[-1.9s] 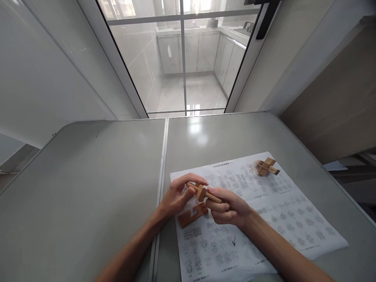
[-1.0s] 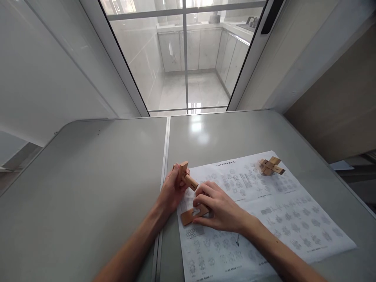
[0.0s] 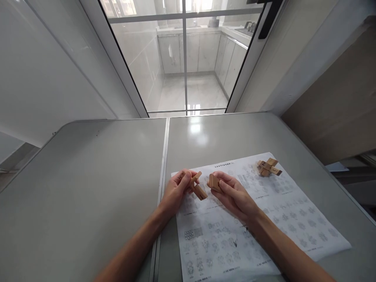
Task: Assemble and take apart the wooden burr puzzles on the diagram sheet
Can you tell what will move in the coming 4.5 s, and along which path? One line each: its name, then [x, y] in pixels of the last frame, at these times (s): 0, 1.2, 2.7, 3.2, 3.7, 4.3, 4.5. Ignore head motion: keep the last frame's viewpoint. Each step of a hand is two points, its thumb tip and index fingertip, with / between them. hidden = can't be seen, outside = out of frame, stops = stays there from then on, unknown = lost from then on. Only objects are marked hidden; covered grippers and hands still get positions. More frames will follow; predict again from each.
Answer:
reddish-brown slotted wooden plank: [214, 183] [210, 191] [191, 196] [189, 200] [191, 200] [242, 158] [247, 156]
brown notched wooden plank with a number mark: [194, 179] [200, 192] [198, 196] [198, 200] [200, 197] [241, 155] [246, 153]
brown notched wooden plank: [199, 190] [201, 203] [193, 207] [194, 210] [198, 209] [241, 159] [246, 157]
left hand: [191, 171]/[198, 179] [202, 179]/[201, 193] [193, 178]/[197, 189] [192, 179]/[195, 192] [192, 176]/[199, 190] [187, 171]/[192, 172] [188, 171]/[192, 173]
right hand: [218, 181]/[212, 179] [215, 186]/[213, 185] [203, 191]/[207, 201] [200, 195]/[204, 204] [206, 201]/[211, 217] [240, 159]/[240, 164] [246, 155]/[246, 161]

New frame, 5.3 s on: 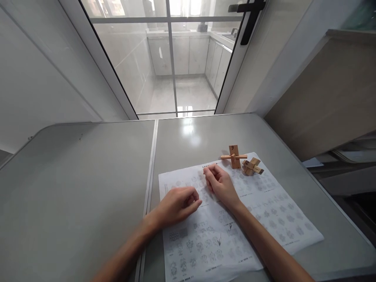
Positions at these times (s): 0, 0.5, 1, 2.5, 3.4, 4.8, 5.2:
right hand: [204, 168]/[207, 177] [199, 173]/[202, 180] [197, 175]/[200, 183] [200, 174]/[204, 182] [265, 159]/[252, 184] [261, 156]/[256, 178] [249, 160]/[252, 178]

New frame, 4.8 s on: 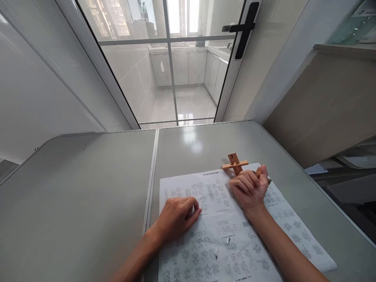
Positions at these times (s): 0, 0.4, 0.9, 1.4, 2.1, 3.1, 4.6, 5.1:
pale notched wooden bar: hidden hidden [245, 180] [215, 211] [184, 192] [189, 199] [190, 202] [190, 206]
pale notched wooden bar: hidden hidden [245, 178] [217, 208] [183, 192] [188, 195] [190, 201] [189, 205]
pale notched wooden bar with a number mark: hidden hidden [246, 182] [218, 214] [186, 191] [190, 199] [191, 205] [190, 209]
left hand: [197, 210]/[194, 214] [197, 209]/[195, 214] [197, 209]/[195, 213] [205, 240]/[206, 195] [181, 193]/[190, 202] [192, 200]/[191, 205] [193, 204]/[195, 209] [191, 210]/[195, 208]
right hand: [263, 164]/[259, 186] [251, 169]/[255, 187] [223, 184]/[235, 199] [199, 224]/[215, 222] [200, 195]/[207, 208] [198, 204]/[196, 204] [188, 215]/[188, 190] [189, 215]/[189, 193]

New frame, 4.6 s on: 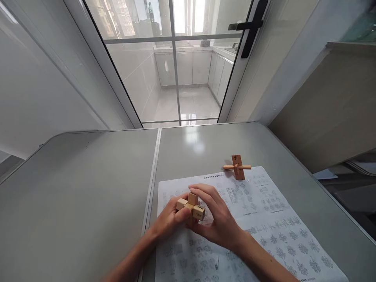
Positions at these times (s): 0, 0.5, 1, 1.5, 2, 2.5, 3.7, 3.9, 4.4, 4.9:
pale notched wooden bar: [192, 206] [191, 209] [192, 212] [194, 204] [191, 197] [192, 196] [177, 185] [164, 175] [169, 182] [166, 182]
pale notched wooden bar: [191, 204] [190, 209] [192, 214] [192, 211] [188, 192] [186, 194] [178, 200] [185, 192] [190, 189] [190, 190]
pale notched wooden bar with a number mark: [192, 208] [191, 212] [193, 215] [199, 206] [196, 197] [195, 195] [185, 203] [187, 196] [192, 193] [191, 195]
left hand: [194, 208]/[196, 212] [192, 214]/[196, 211] [193, 221]/[197, 212] [203, 220]/[193, 190] [196, 213]/[192, 182] [197, 213]/[191, 183] [182, 194]/[169, 174] [172, 181]/[156, 167] [173, 186]/[167, 175] [183, 200]/[177, 178]
right hand: [188, 218]/[190, 192] [189, 218]/[190, 196] [190, 218]/[193, 198] [209, 193]/[203, 201] [203, 201]/[201, 198] [202, 199]/[198, 197] [188, 208]/[190, 208] [191, 199]/[195, 202] [196, 192]/[199, 197] [195, 194]/[199, 198]

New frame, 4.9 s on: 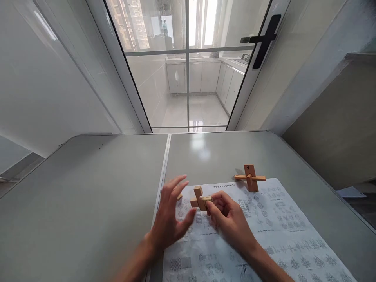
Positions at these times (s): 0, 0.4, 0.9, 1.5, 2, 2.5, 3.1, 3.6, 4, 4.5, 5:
reddish-brown slotted wooden plank: [250, 178] [250, 178] [250, 178] [250, 178] [250, 178] [250, 178] [250, 178] [250, 178] [247, 177] [217, 171] [209, 167]
brown notched wooden plank with a number mark: [251, 178] [251, 178] [251, 178] [251, 178] [251, 178] [251, 178] [251, 178] [251, 178] [250, 179] [218, 172] [211, 170]
brown notched wooden plank: [250, 178] [250, 178] [250, 178] [250, 178] [250, 178] [250, 178] [250, 178] [250, 178] [246, 178] [216, 171] [208, 169]
pale notched wooden bar: [200, 197] [201, 210] [196, 203] [166, 197] [167, 197] [168, 194] stops
pale notched wooden bar with a number mark: [202, 202] [205, 207] [201, 203] [191, 183] [182, 185] stops
left hand: [194, 207]/[189, 184] [208, 223]/[206, 194] [201, 210]/[200, 190] [177, 205]/[165, 185] [176, 206]/[167, 190] [173, 195]/[157, 170] [159, 161]/[149, 152] [175, 155]/[173, 150] [192, 168]/[191, 159] [212, 191]/[204, 165] [216, 184]/[210, 157]
right hand: [206, 202]/[210, 207] [205, 206]/[209, 212] [204, 205]/[205, 209] [196, 190]/[199, 190] [189, 193]/[188, 191] [189, 198]/[189, 191] [221, 174]/[215, 166] [246, 165]/[251, 167] [242, 169]/[249, 174] [224, 166]/[223, 169] [218, 165]/[214, 165]

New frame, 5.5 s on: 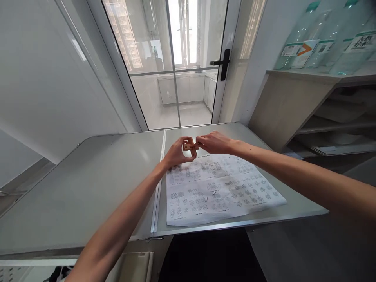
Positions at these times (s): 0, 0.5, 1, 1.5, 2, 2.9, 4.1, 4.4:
reddish-brown slotted wooden plank: [192, 147] [195, 157] [196, 165] [197, 168] [198, 168] [198, 168] [195, 167] [188, 164]
brown notched wooden plank with a number mark: [193, 149] [196, 160] [197, 168] [197, 172] [198, 173] [195, 169] stops
brown notched wooden plank: [192, 146] [194, 158] [195, 165] [198, 167] [200, 166] [203, 163] [203, 163] [205, 160]
left hand: [194, 157]/[191, 139] [199, 168]/[194, 150] [199, 177]/[195, 157] [199, 181]/[195, 161] [200, 184]/[197, 164] [201, 186]/[193, 153] [198, 180]/[194, 155] [192, 174]/[187, 152]
right hand: [198, 144]/[201, 146] [203, 158]/[204, 160] [204, 164]/[203, 167] [207, 167]/[203, 169] [207, 166]/[205, 168] [206, 163]/[204, 168] [207, 161]/[206, 167] [213, 156]/[212, 163]

